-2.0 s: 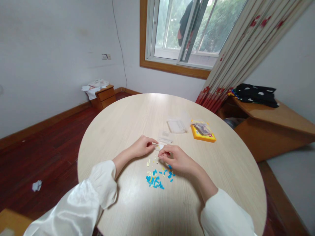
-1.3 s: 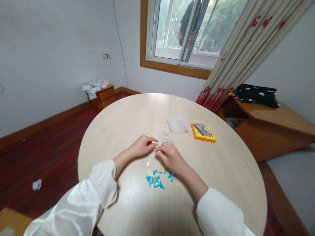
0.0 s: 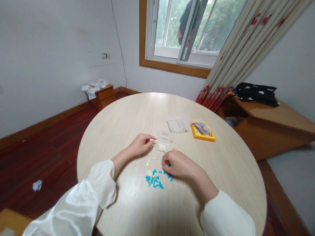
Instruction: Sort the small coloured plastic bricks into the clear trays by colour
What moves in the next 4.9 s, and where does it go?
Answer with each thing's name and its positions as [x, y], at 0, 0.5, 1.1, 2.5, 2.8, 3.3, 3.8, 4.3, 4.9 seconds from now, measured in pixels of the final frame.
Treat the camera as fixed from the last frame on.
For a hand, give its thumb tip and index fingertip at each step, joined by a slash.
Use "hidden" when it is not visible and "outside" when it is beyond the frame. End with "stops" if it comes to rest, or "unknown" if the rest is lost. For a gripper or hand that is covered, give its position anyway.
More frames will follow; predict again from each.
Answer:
small yellow brick: [168, 149] [170, 140] hidden hidden hidden hidden hidden hidden hidden
small yellow brick: [165, 166] [165, 166] [165, 166] hidden [168, 146] hidden hidden hidden hidden
left hand: [153, 142]/[156, 141] [153, 141]/[157, 141] [154, 142]/[156, 144] [155, 143]/[150, 148] stops
right hand: [167, 166]/[166, 171] [170, 141]/[169, 143] [170, 145]/[167, 148] [173, 169]/[171, 173] [169, 147]/[167, 149] [165, 155]/[161, 156] [159, 176]/[154, 179] [160, 176]/[158, 182] [167, 145]/[165, 147]

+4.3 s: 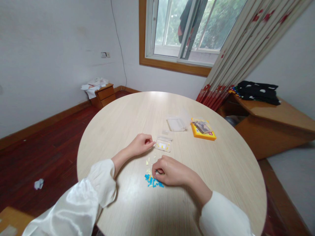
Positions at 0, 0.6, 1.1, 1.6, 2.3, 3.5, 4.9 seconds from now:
small yellow brick: hidden hidden hidden hidden [148, 176] [170, 138] hidden
left hand: [154, 144]/[150, 147] [154, 144]/[150, 148] [155, 144]/[150, 148] [154, 144]/[150, 148] [154, 144]/[149, 147] [154, 143]/[149, 147] [156, 137]/[157, 136]
right hand: [160, 176]/[157, 182] [166, 144]/[165, 146] [171, 141]/[169, 143] [168, 142]/[165, 144] [155, 175]/[148, 180] [173, 139]/[170, 139] [164, 146]/[164, 137]

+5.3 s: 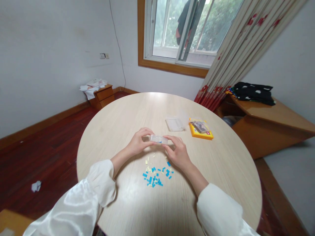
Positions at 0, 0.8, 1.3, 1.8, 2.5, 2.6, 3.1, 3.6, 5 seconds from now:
small clear plastic box: [159, 140] [128, 123] [130, 122] [130, 122] [153, 138] [154, 139] [210, 125] [206, 124] [205, 123]
clear tray with hinged lid: [175, 124] [175, 124] [172, 127] [157, 134] [158, 131] [158, 131] [157, 134] [154, 137] [153, 138]
small cream brick: [166, 157] [166, 157] [166, 157] [166, 157] [166, 157] [166, 157] [166, 157] [166, 157] [170, 141]
left hand: [157, 143]/[155, 139] [123, 126]/[127, 123] [127, 126]/[127, 121] [132, 126]/[130, 121] [149, 143]/[151, 132] [151, 145]/[153, 132] [147, 139]/[150, 136] [149, 142]/[146, 141] [155, 160]/[155, 155]
right hand: [164, 144]/[162, 138] [172, 139]/[174, 128] [171, 134]/[174, 133] [161, 142]/[163, 142] [157, 145]/[154, 134] [158, 145]/[154, 136] [208, 128]/[214, 122] [204, 127]/[209, 121] [171, 142]/[169, 143]

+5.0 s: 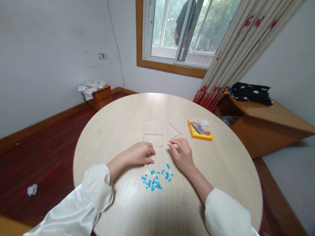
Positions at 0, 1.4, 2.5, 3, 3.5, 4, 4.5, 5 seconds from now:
long cream brick: [147, 161] [147, 161] [147, 161] [147, 161] [159, 139] [158, 139] [158, 139] hidden
cream brick: [145, 164] [145, 164] [145, 164] [145, 164] [145, 164] [146, 163] [147, 141] [146, 141]
left hand: [154, 163]/[154, 157] [153, 158]/[152, 160] [146, 134]/[149, 136] [142, 130]/[135, 140] [145, 165]/[150, 162] [146, 165]/[147, 167] [148, 141]/[146, 144] [147, 139]/[141, 142]
right hand: [170, 144]/[168, 145] [165, 137]/[161, 131] [158, 144]/[153, 143] [148, 160]/[147, 162] [163, 137]/[160, 134] [162, 138]/[159, 133] [163, 138]/[159, 133] [144, 164]/[142, 164]

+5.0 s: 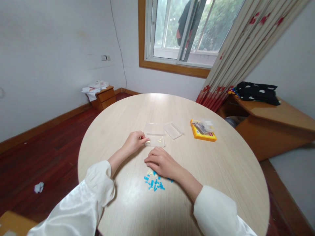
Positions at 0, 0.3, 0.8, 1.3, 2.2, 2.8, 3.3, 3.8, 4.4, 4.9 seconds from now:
left hand: [150, 139]/[143, 142] [149, 136]/[140, 142] [154, 149]/[143, 150] [153, 168]/[156, 167] [150, 136]/[145, 139] [150, 133]/[140, 140] [152, 138]/[142, 143] [150, 167]/[147, 165] [156, 152]/[155, 155] [151, 137]/[146, 141]
right hand: [147, 164]/[144, 164] [147, 164]/[148, 167] [165, 139]/[163, 139] [165, 139]/[164, 130] [150, 175]/[146, 172] [153, 171]/[148, 173] [163, 143]/[161, 143] [168, 137]/[166, 132] [166, 139]/[163, 137] [154, 172]/[154, 170]

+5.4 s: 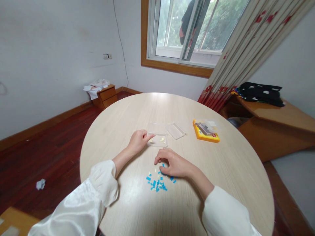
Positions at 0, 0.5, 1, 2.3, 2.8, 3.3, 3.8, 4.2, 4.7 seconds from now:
left hand: [154, 135]/[143, 140] [153, 132]/[143, 140] [149, 174]/[152, 172] [151, 137]/[151, 137] [152, 134]/[144, 140] [156, 141]/[145, 145] [163, 163]/[157, 163] [166, 180]/[169, 179] [170, 171]/[170, 171]
right hand: [163, 168]/[156, 167] [156, 171]/[154, 174] [167, 139]/[165, 140] [159, 174]/[157, 175] [160, 175]/[156, 180] [165, 146]/[163, 146] [169, 137]/[169, 130] [169, 137]/[170, 128] [172, 139]/[169, 136]

